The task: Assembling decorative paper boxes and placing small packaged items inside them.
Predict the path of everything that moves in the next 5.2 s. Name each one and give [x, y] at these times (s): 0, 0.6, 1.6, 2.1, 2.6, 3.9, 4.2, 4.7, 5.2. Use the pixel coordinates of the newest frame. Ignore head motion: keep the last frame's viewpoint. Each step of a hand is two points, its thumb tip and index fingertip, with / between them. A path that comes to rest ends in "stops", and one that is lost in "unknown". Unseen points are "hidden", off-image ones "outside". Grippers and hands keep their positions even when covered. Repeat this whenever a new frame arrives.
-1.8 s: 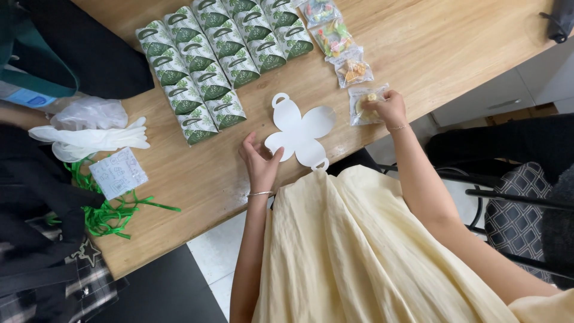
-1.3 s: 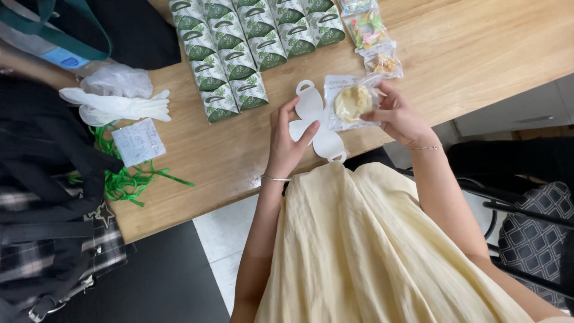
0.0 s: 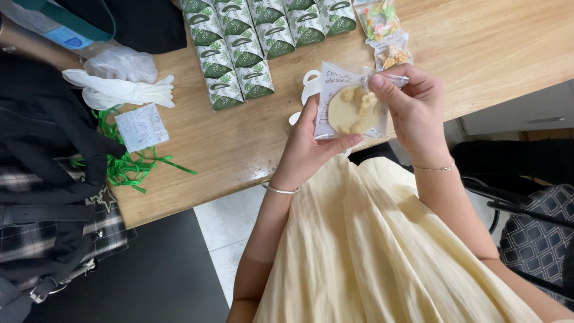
green and white folding paper box: [310, 88] [310, 88] [310, 88] [310, 88] [326, 129] [327, 120] [328, 117] [329, 119] [329, 121]
bagged round yellow wax piece: [352, 106] [363, 107] [329, 110] [327, 116] [319, 118] stops
left hand: [357, 134]/[341, 89] [359, 137]/[339, 89] [332, 120]/[325, 96] [322, 122]/[305, 99] [311, 135]/[288, 116] [310, 106]/[304, 87] [316, 107]/[315, 102] [315, 122]/[313, 108] [321, 153]/[306, 98]
right hand: [376, 81]/[375, 82] [389, 78]/[389, 72] [332, 122]/[338, 86] [345, 110]/[343, 100] [329, 115]/[337, 102] [345, 145]/[339, 138] [339, 124]/[338, 121] [337, 118]/[335, 115] [339, 117]/[335, 114]

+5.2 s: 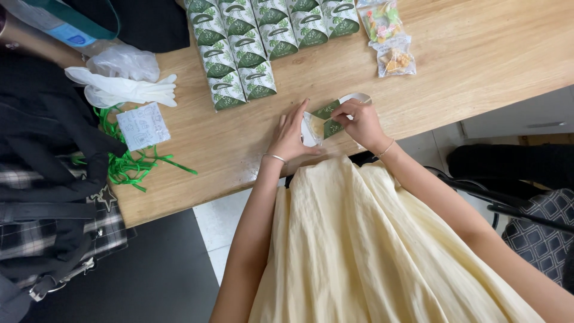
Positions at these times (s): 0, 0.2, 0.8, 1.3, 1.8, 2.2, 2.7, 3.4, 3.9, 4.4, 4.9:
left hand: [321, 153]/[306, 98] [321, 150]/[308, 99] [317, 138]/[314, 120] [319, 136]/[315, 122] [315, 144]/[302, 119] [327, 137]/[320, 110] [332, 135]/[323, 109] [330, 122]/[327, 118] [329, 122]/[323, 119] stops

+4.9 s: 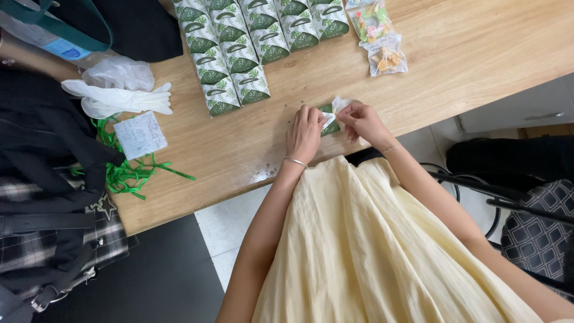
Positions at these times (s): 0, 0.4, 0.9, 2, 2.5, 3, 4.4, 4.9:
green and white folding paper box: [330, 118] [329, 113] [324, 130] [326, 130] [326, 131] [323, 131] stops
bagged round yellow wax piece: hidden [332, 105] [325, 112] [326, 116] [326, 116] [322, 115] [321, 111] hidden
left hand: [327, 121]/[319, 118] [325, 120]/[314, 122] [317, 112]/[307, 110] [313, 110]/[315, 105] [315, 111]/[315, 107] [313, 111]/[313, 107] [325, 152]/[315, 113] [322, 154]/[313, 119]
right hand: [341, 114]/[342, 118] [343, 115]/[347, 109] [338, 117]/[342, 112] [346, 110]/[345, 105] [344, 109]/[342, 105] [338, 109]/[332, 116] [325, 105]/[327, 107] [338, 95]/[336, 90]

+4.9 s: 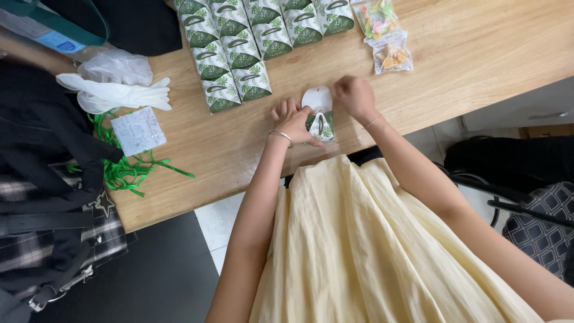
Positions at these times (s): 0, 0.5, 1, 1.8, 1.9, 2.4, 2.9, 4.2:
green and white folding paper box: [319, 122] [319, 119] [317, 118] [318, 111] [320, 110] [321, 112] stops
left hand: [320, 149]/[312, 114] [318, 144]/[310, 107] [322, 138]/[306, 103] [310, 111]/[305, 98] [312, 111]/[307, 98] [316, 113]/[308, 99] [322, 114]/[313, 99] [319, 108]/[313, 108]
right hand: [338, 89]/[336, 85] [326, 99]/[318, 91] [322, 109]/[316, 100] [330, 115]/[326, 106] [333, 114]/[329, 107] [335, 116]/[330, 110] [334, 116]/[335, 109] [330, 110]/[331, 105]

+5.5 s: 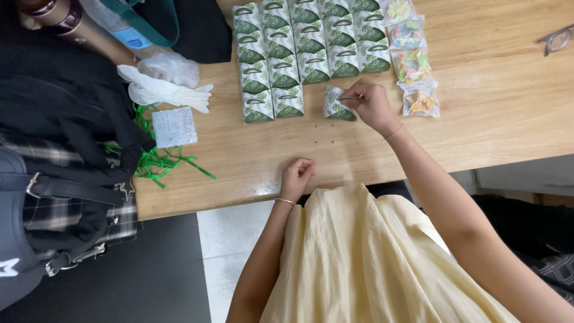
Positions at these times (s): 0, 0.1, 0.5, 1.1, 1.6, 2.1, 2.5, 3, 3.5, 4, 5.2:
green and white folding paper box: [339, 103] [326, 97] [315, 99] stops
left hand: [314, 165]/[313, 163] [313, 166]/[312, 165] [313, 170]/[312, 168] [292, 145]/[294, 141] outside unknown
right hand: [343, 103]/[341, 98] [328, 96]/[327, 91] [319, 95]/[316, 93] [348, 92]/[343, 88] [330, 96]/[321, 94] [293, 110]/[280, 111] [269, 112]/[256, 114] [263, 127]/[252, 130] [280, 131]/[267, 133] [260, 131]/[242, 112] [337, 118]/[342, 108]

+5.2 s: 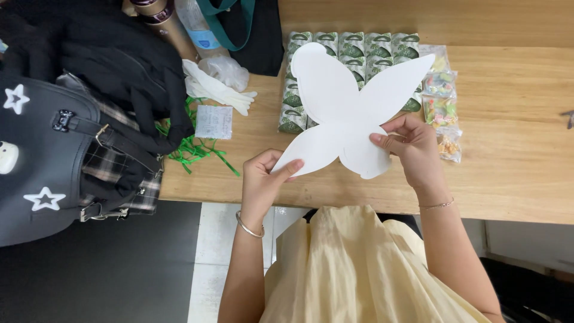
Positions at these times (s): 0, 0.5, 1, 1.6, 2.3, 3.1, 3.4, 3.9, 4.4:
white petal-shaped box blank: [339, 133] [270, 118] [253, 148] [274, 145] stops
white petal-shaped box blank: [352, 118] [399, 97] [415, 117] [414, 125] [396, 132] [393, 143] [392, 151] [376, 130] [304, 101]
left hand: [299, 161]/[295, 161] [227, 152]/[233, 154] [247, 169]/[229, 158] [366, 64]/[366, 53] [390, 121]/[385, 112] [386, 122]/[377, 119] [376, 121]/[366, 118] [347, 108]/[345, 102] [234, 105]/[229, 100]
right hand: [375, 136]/[381, 129] [423, 126]/[432, 119] [437, 145]/[447, 136] [438, 148]/[446, 139] [397, 117]/[403, 99] [400, 118]/[405, 116] [398, 119]/[399, 117] [375, 132]/[379, 130] [349, 163]/[348, 166]

